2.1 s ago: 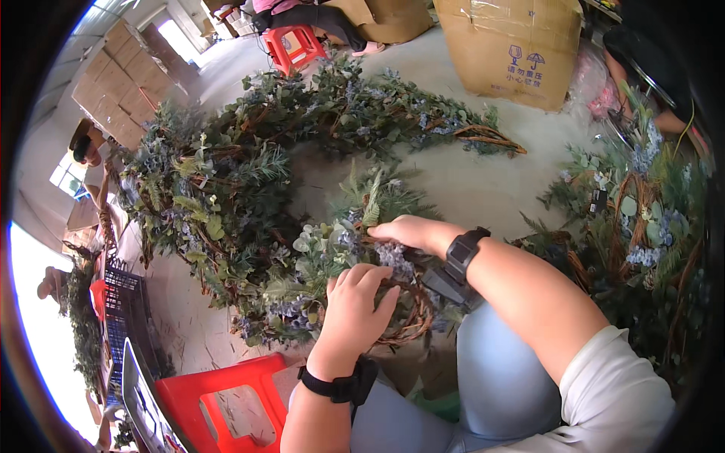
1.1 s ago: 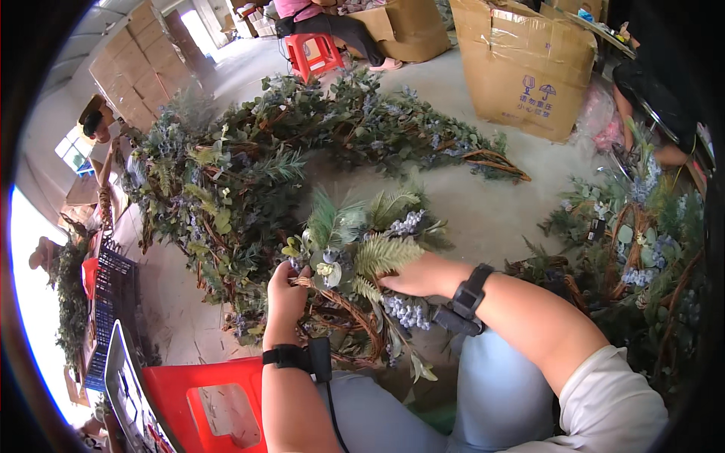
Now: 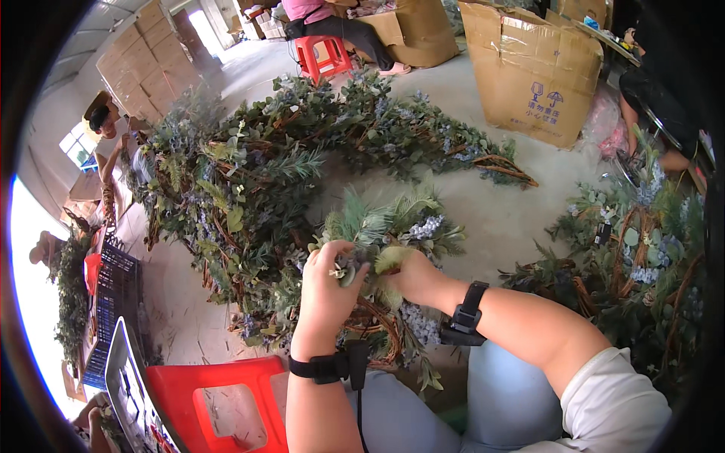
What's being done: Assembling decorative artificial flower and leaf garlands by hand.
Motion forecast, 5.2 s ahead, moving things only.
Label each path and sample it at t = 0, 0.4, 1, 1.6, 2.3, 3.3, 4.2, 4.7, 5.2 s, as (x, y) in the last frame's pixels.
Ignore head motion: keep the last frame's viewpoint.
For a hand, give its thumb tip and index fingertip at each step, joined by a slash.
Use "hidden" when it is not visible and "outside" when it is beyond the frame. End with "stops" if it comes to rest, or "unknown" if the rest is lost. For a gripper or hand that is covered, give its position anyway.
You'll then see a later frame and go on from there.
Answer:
vine garland with leaves and blue berries: (379, 277) (384, 276) (384, 271) (382, 277) (370, 266) (380, 258) (383, 273) (370, 274) (371, 275)
left hand: (363, 271)/(347, 245) (358, 273)/(349, 258) (355, 271)/(346, 255) (353, 275)/(341, 256) (323, 274)/(285, 270) (351, 289)/(364, 276) (321, 287)/(332, 281) (312, 286)/(323, 278) (337, 281)/(347, 284)
right hand: (374, 280)/(366, 266) (376, 267)/(380, 267) (396, 290)/(388, 281) (418, 262)/(428, 264) (389, 310)/(392, 291) (409, 285)/(410, 273) (396, 286)/(396, 271) (399, 286)/(380, 277) (390, 263)/(394, 262)

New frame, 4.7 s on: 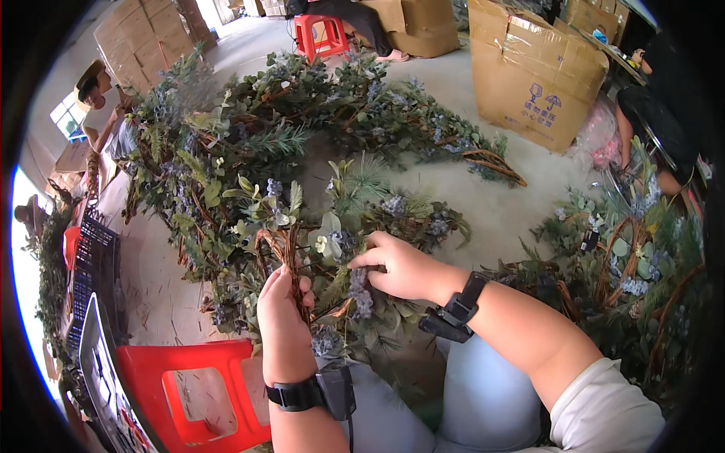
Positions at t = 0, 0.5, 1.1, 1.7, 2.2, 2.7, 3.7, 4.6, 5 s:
left hand: (284, 270)/(295, 262) (310, 266)/(321, 269) (329, 275)/(338, 278) (326, 282)/(329, 277) (326, 281)/(329, 276) (318, 277)/(327, 267) (315, 279)/(325, 270) (316, 278)/(324, 271) (322, 281)/(330, 277)
right hand: (376, 275)/(356, 264) (368, 249)/(372, 249) (376, 241)/(379, 242) (375, 259)/(367, 240) (365, 248)/(369, 233) (376, 237)/(371, 224) (394, 224)/(391, 192) (383, 234)/(385, 233) (383, 237)/(383, 243)

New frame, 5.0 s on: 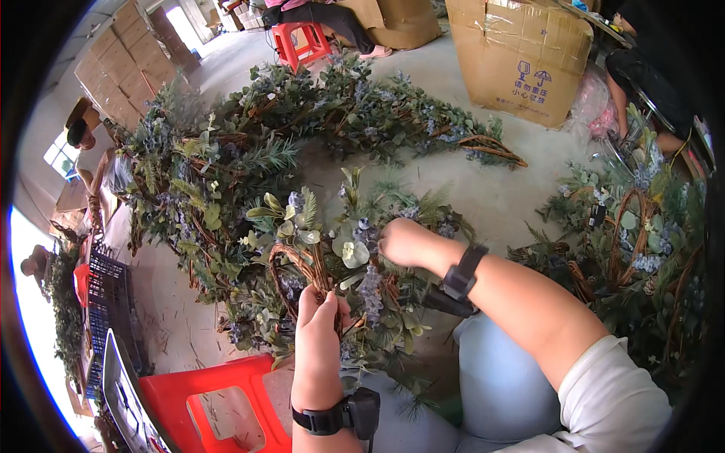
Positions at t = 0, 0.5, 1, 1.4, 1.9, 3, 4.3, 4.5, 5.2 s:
vine garland with leaves and blue berries: (360, 266) (356, 267) (351, 265) (326, 243) (259, 170) (193, 144) (506, 217) (482, 212) (482, 212)
vine garland with pine cones and blue berries: (261, 317) (261, 317) (261, 317) (261, 317) (261, 317) (261, 317) (261, 317) (261, 317) (294, 301)
left hand: (327, 295)/(335, 290) (321, 294)/(328, 286) (318, 287)/(324, 287) (284, 296)/(294, 288) (204, 347)/(215, 328) (338, 365)/(319, 345) (450, 367)/(432, 324) (389, 361)/(373, 323) (312, 308)/(315, 308)
right hand: (385, 241)/(386, 247) (373, 242)/(385, 246) (374, 238)/(373, 222) (427, 183)/(421, 196) (327, 255)/(313, 243) (341, 307)/(347, 276) (530, 228)/(524, 228) (524, 221)/(514, 224) (480, 303)/(478, 298)

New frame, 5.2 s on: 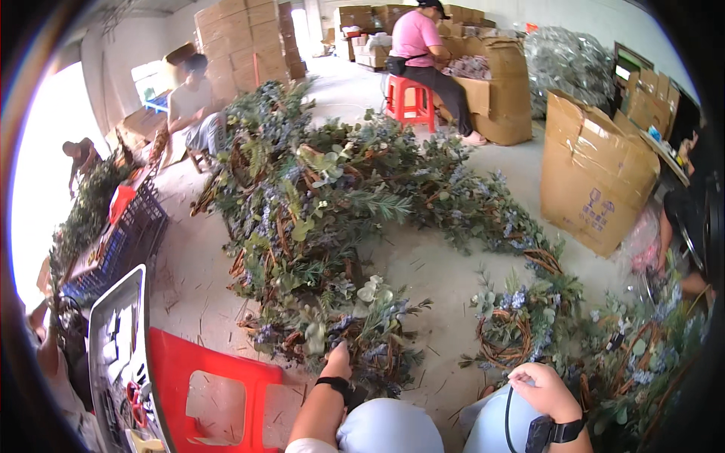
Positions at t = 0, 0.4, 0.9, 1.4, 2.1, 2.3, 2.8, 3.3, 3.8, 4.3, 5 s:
vine garland with pine cones and blue berries: (338, 334) (328, 338) (316, 321) (364, 209) (547, 236) (537, 250) (491, 275) (462, 295) (440, 318) (441, 316) (431, 330)
left hand: (347, 346)/(348, 348) (334, 357)/(325, 356) (314, 348)/(303, 339) (353, 344)/(341, 332) (439, 356)/(439, 342) (433, 357)/(431, 344) (369, 310)/(367, 288) (354, 296)/(347, 294) (375, 321)/(377, 303) (373, 306)/(373, 297) (345, 323)/(353, 317)
right hand: (513, 385)/(513, 381) (521, 380)/(519, 377) (520, 380)/(519, 377) (507, 298)/(499, 280) (558, 269)/(543, 262) (543, 288)/(531, 278) (482, 318)/(490, 314) (455, 340)/(458, 330) (454, 350)/(455, 338) (451, 343)/(456, 334) (443, 351)/(447, 341)

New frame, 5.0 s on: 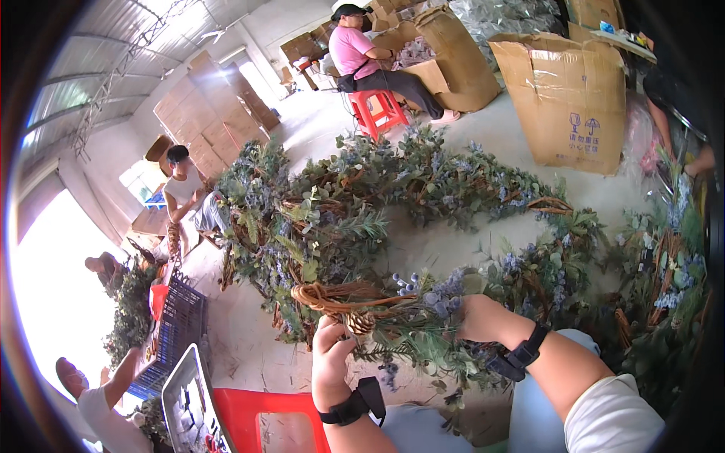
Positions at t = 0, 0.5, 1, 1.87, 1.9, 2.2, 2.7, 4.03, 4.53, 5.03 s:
vine garland with pine cones and blue berries: (417, 323) (411, 313) (389, 325) (405, 335) (406, 333) (406, 328) (408, 328) (434, 308) (430, 317) (426, 319)
left hand: (350, 337)/(356, 330) (355, 359)/(358, 340) (315, 359)/(303, 342) (363, 363)/(365, 362) (365, 362)/(366, 362) (356, 352)/(347, 355) (375, 360)/(371, 353) (419, 338)/(419, 324) (416, 350)/(408, 325) (428, 328)/(397, 314)
right hand: (450, 336)/(456, 325) (440, 333)/(452, 326) (416, 359)/(429, 354) (424, 353)/(437, 344) (425, 353)/(439, 343) (424, 348)/(439, 339) (427, 345)/(438, 337) (454, 364)/(454, 359) (440, 317)/(443, 309) (443, 325)/(447, 322)

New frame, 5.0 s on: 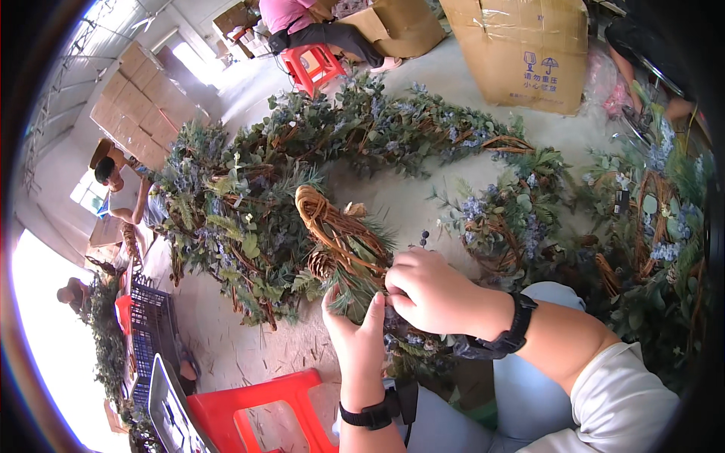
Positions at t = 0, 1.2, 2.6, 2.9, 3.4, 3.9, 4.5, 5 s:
vine garland with pine cones and blue berries: (374, 289) (390, 256) (393, 271) (377, 265) (346, 264) (361, 258) (374, 283) (354, 291)
left hand: (378, 299)/(341, 286) (390, 302)/(383, 292) (397, 324)/(396, 320) (395, 315)/(387, 319) (367, 306)/(368, 303) (361, 316)/(357, 298) (336, 351)/(331, 334) (327, 323)/(321, 308)
right hand: (395, 295)/(399, 291) (434, 183)/(445, 188) (415, 243)/(408, 226) (407, 210)/(397, 225) (379, 249)/(377, 262) (409, 228)/(414, 230) (408, 255)/(403, 261) (387, 279)/(376, 267)

